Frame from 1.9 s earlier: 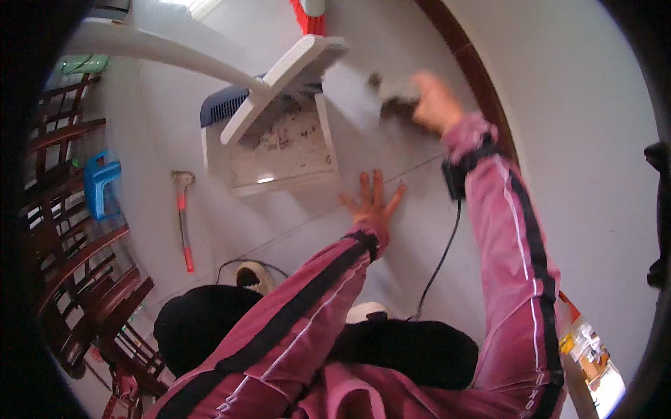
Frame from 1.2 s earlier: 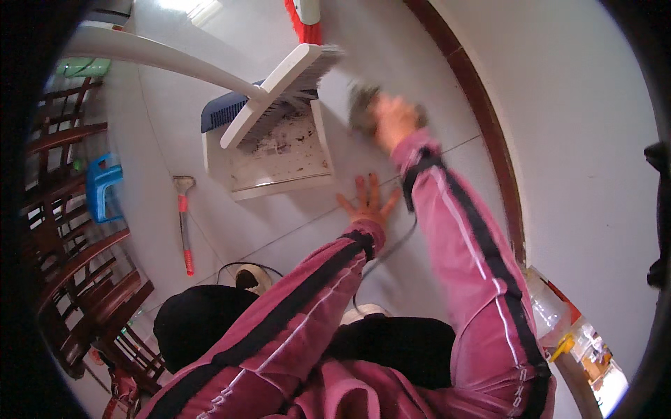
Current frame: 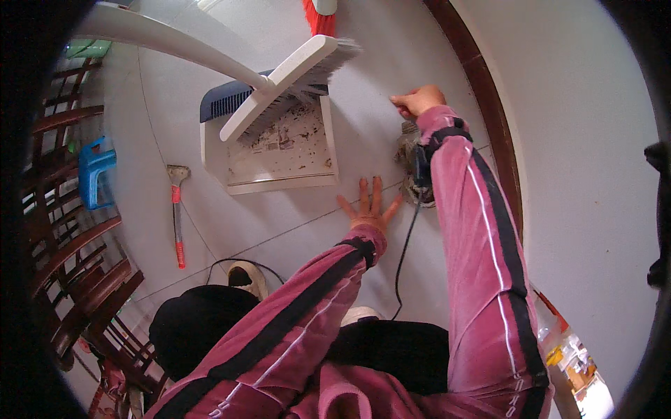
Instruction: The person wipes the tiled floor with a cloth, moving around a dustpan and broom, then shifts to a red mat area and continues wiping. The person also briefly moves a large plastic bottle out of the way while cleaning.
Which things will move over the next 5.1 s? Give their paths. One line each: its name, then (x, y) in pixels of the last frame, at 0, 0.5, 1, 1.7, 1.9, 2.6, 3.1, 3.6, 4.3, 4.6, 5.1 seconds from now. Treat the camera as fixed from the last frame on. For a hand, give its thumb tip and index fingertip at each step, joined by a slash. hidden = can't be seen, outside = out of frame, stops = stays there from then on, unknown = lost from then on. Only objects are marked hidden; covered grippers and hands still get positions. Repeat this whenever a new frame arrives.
grey cleaning cloth: (408, 155) (408, 155) (408, 155) (424, 166) (434, 128) (400, 149) (431, 177) (413, 152) (422, 187) (443, 127) (429, 205)
left hand: (373, 225)/(398, 196) (375, 223)/(396, 197) (380, 219)/(395, 198) (372, 221)/(398, 193) (370, 221)/(397, 194) (369, 230)/(395, 197) (369, 251)/(395, 193) (357, 255)/(390, 210) (313, 264)/(322, 216) (303, 267)/(315, 216) (303, 269)/(318, 214)
right hand: (387, 99)/(399, 107) (362, 134)/(377, 133) (370, 131)/(384, 129) (432, 167)/(430, 139) (448, 118)/(446, 89) (428, 167)/(411, 146) (450, 208)/(440, 185) (426, 184)/(423, 164) (429, 201)/(435, 183) (455, 144)/(459, 125) (434, 230)/(440, 216)

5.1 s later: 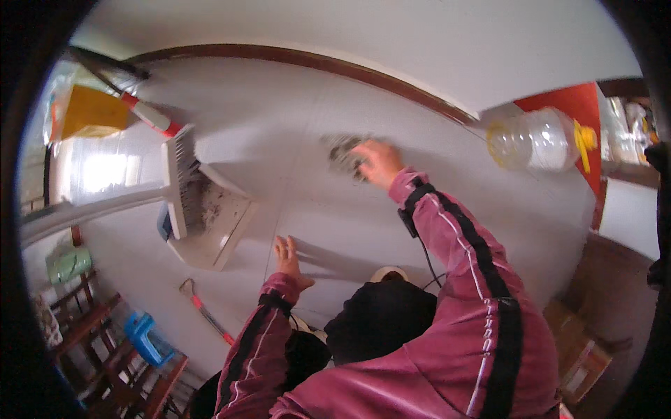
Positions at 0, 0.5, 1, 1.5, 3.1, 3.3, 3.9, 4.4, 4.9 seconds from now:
grey cleaning cloth: (348, 154) (416, 124) (418, 147) (367, 116) (368, 146) (435, 157) (378, 129) (320, 167) (300, 154)
left hand: (314, 283)/(287, 236) (309, 282)/(283, 235) (309, 281)/(284, 235) (308, 281)/(283, 237) (306, 279)/(283, 234) (306, 280)/(285, 235) (308, 283)/(290, 238) (284, 261)/(266, 243) (202, 254)/(195, 254)
right hand: (362, 165)/(355, 152) (429, 127)/(428, 111) (436, 154)/(437, 137) (373, 130)/(370, 119) (395, 157)/(389, 140) (440, 166)/(442, 148) (386, 132)/(378, 111) (333, 171)/(311, 160) (309, 175)/(291, 174)

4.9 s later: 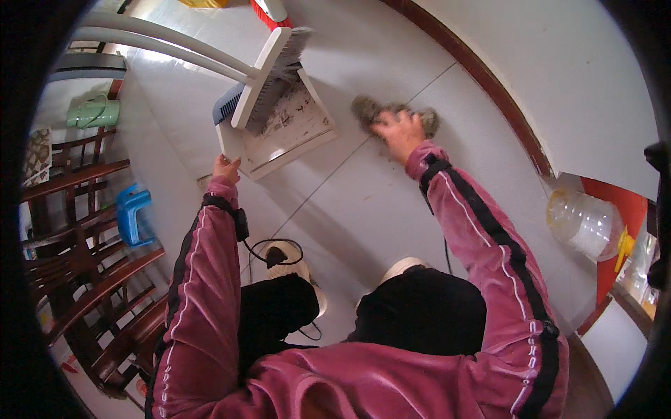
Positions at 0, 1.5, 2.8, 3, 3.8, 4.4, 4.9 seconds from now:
grey cleaning cloth: (388, 115) (398, 174) (409, 177) (409, 177) (413, 175) (353, 150) (410, 185)
left hand: (238, 158)/(230, 155) (250, 167)/(246, 166) (249, 170)/(245, 167) (249, 171)/(245, 168) (251, 169)/(246, 165) (256, 169)/(252, 167) (259, 169)/(253, 164)
right hand: (394, 137)/(377, 127) (409, 185)/(395, 169) (430, 83)/(425, 93) (427, 83)/(423, 92) (423, 195)/(410, 163) (339, 166)/(359, 145) (407, 200)/(409, 169)

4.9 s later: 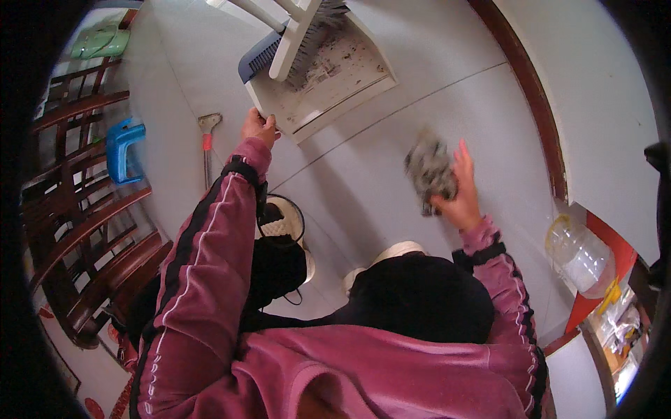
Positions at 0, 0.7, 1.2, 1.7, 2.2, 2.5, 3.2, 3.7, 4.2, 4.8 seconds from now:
grey cleaning cloth: (431, 170) (380, 161) (320, 85) (328, 127) (354, 194) (334, 62) (336, 43) (456, 158) (360, 86) (463, 163)
white dustpan with attached broom: (320, 71) (319, 65) (319, 52) (328, 52) (329, 49) (321, 38) (315, 43) (326, 47) stops
left hand: (273, 117)/(266, 111) (265, 99)/(259, 97) (272, 91)/(266, 87) (273, 81)/(266, 79) (276, 81)/(270, 79) (276, 76)/(268, 73) (273, 75)/(267, 73) (274, 78)/(264, 78) (277, 86)/(274, 83) (349, 141)/(351, 118)
right hand: (431, 187)/(442, 157) (405, 175)/(384, 163) (342, 84)/(330, 82) (336, 115)/(323, 112) (370, 187)/(348, 185) (357, 65)/(335, 57) (364, 56)/(348, 33) (469, 159)/(466, 146) (360, 80)/(376, 66) (488, 169)/(472, 153)

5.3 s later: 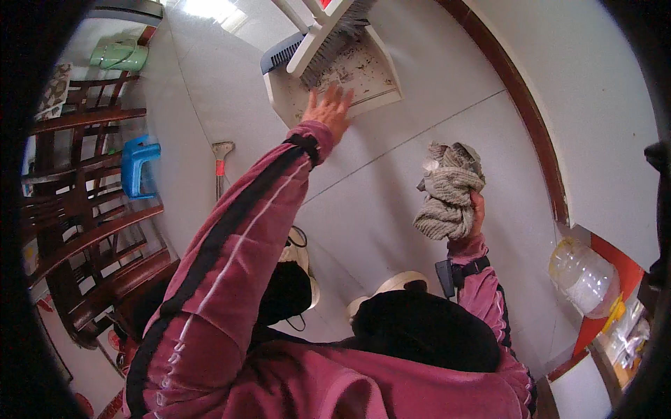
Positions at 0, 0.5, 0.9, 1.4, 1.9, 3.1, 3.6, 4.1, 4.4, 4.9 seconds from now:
grey cleaning cloth: (450, 191) (444, 181) (441, 192) (380, 214) (255, 167) (320, 209) (281, 177) (286, 184) (354, 159) (229, 146)
red-handled metal scraper: (220, 171) (220, 171) (220, 171) (220, 171) (220, 171) (220, 171) (220, 171) (189, 185) (164, 188) (159, 194)
left hand: (347, 123)/(349, 92) (419, 161)/(401, 113) (444, 199)/(432, 172) (296, 225)/(289, 183) (252, 180)/(244, 150) (316, 228)/(329, 210) (228, 180)/(220, 167) (222, 208)/(220, 200) (209, 210)/(204, 206) (209, 216)/(202, 214)
right hand: (473, 188)/(451, 173) (477, 178)/(441, 166) (468, 182)/(438, 170) (388, 206)/(376, 199) (353, 197)/(352, 170) (349, 191)/(339, 160) (280, 170)/(270, 154) (293, 214)/(281, 213) (360, 176)/(347, 173) (238, 166)/(228, 167)

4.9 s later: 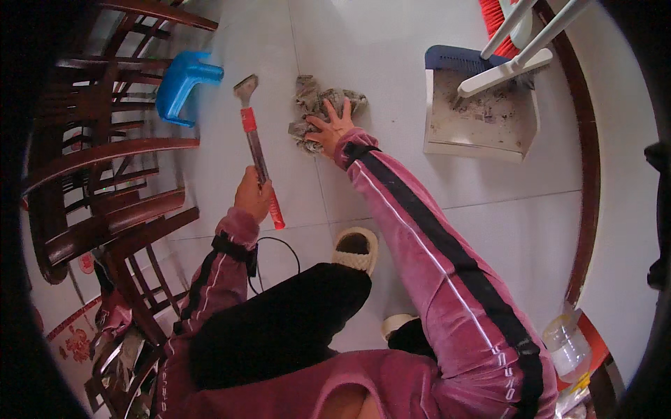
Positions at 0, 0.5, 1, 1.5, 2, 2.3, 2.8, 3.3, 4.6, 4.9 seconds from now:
grey cleaning cloth: (323, 112) (430, 209) (423, 226) (398, 217) (376, 172) (314, 155) (292, 83) (412, 231) (415, 221) (477, 127)
red-handled metal scraper: (256, 149) (282, 137) (261, 140) (265, 160) (292, 170) stops
left hand: (269, 182)/(260, 176) (292, 159)/(283, 154) (276, 158)/(264, 156) (279, 179)/(273, 177) (373, 193)/(386, 144) (316, 161)/(318, 135) (299, 98)/(295, 77) (398, 248)/(421, 214) (345, 227)/(360, 194) (338, 220)/(355, 186)
right hand: (325, 139)/(310, 134) (444, 239)/(432, 227) (430, 257)/(408, 243) (412, 233)/(400, 214) (374, 205)/(386, 146) (451, 215)/(462, 180) (506, 203)/(522, 185) (502, 201)/(519, 183) (422, 240)/(411, 231) (481, 159)/(470, 146)

